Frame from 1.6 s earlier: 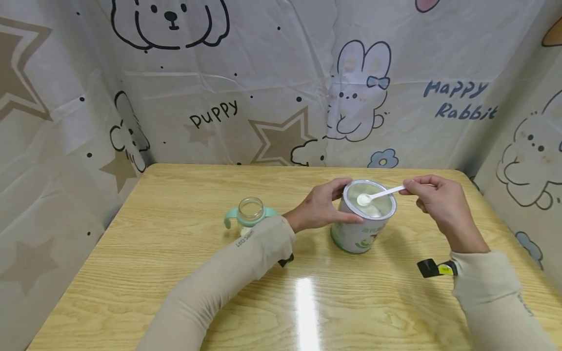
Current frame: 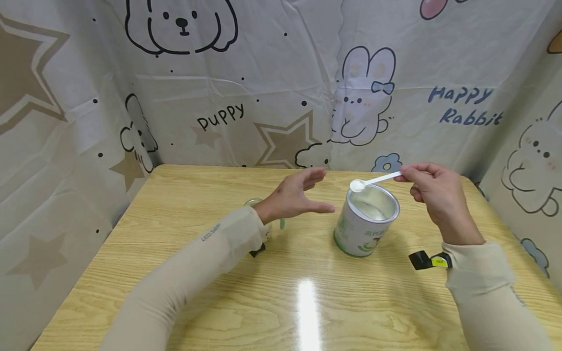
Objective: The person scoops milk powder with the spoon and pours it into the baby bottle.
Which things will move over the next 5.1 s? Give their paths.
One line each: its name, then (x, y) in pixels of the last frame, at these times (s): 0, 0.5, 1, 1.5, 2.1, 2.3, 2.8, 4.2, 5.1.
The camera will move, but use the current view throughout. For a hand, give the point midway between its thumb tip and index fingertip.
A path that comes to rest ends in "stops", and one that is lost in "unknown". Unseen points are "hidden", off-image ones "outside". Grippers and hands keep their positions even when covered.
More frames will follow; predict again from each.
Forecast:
white plastic measuring spoon: (373, 181) (365, 181) (358, 180) (347, 179) (338, 179) (334, 179) (324, 180) (301, 187) (274, 197)
right hand: (396, 170) (387, 168) (381, 168) (371, 167) (360, 167) (357, 168) (348, 170) (323, 179) (296, 188)

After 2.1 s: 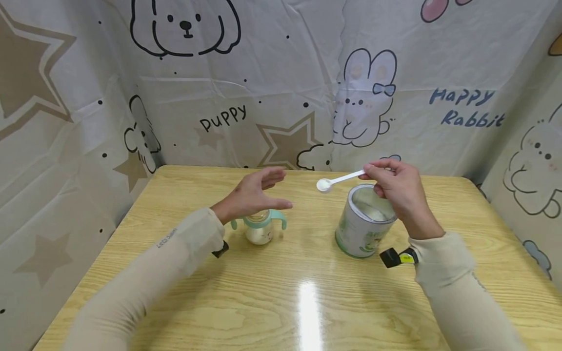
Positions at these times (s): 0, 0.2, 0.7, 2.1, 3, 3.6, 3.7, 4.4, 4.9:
white plastic measuring spoon: (339, 179) (336, 180) (326, 181) (303, 188) (276, 197) (272, 204) stops
left hand: (288, 186) (285, 186) (275, 190) (262, 200) (259, 207) stops
right hand: (362, 168) (359, 169) (349, 171) (325, 179) (297, 189) (288, 197) (287, 198) (286, 202) (289, 199)

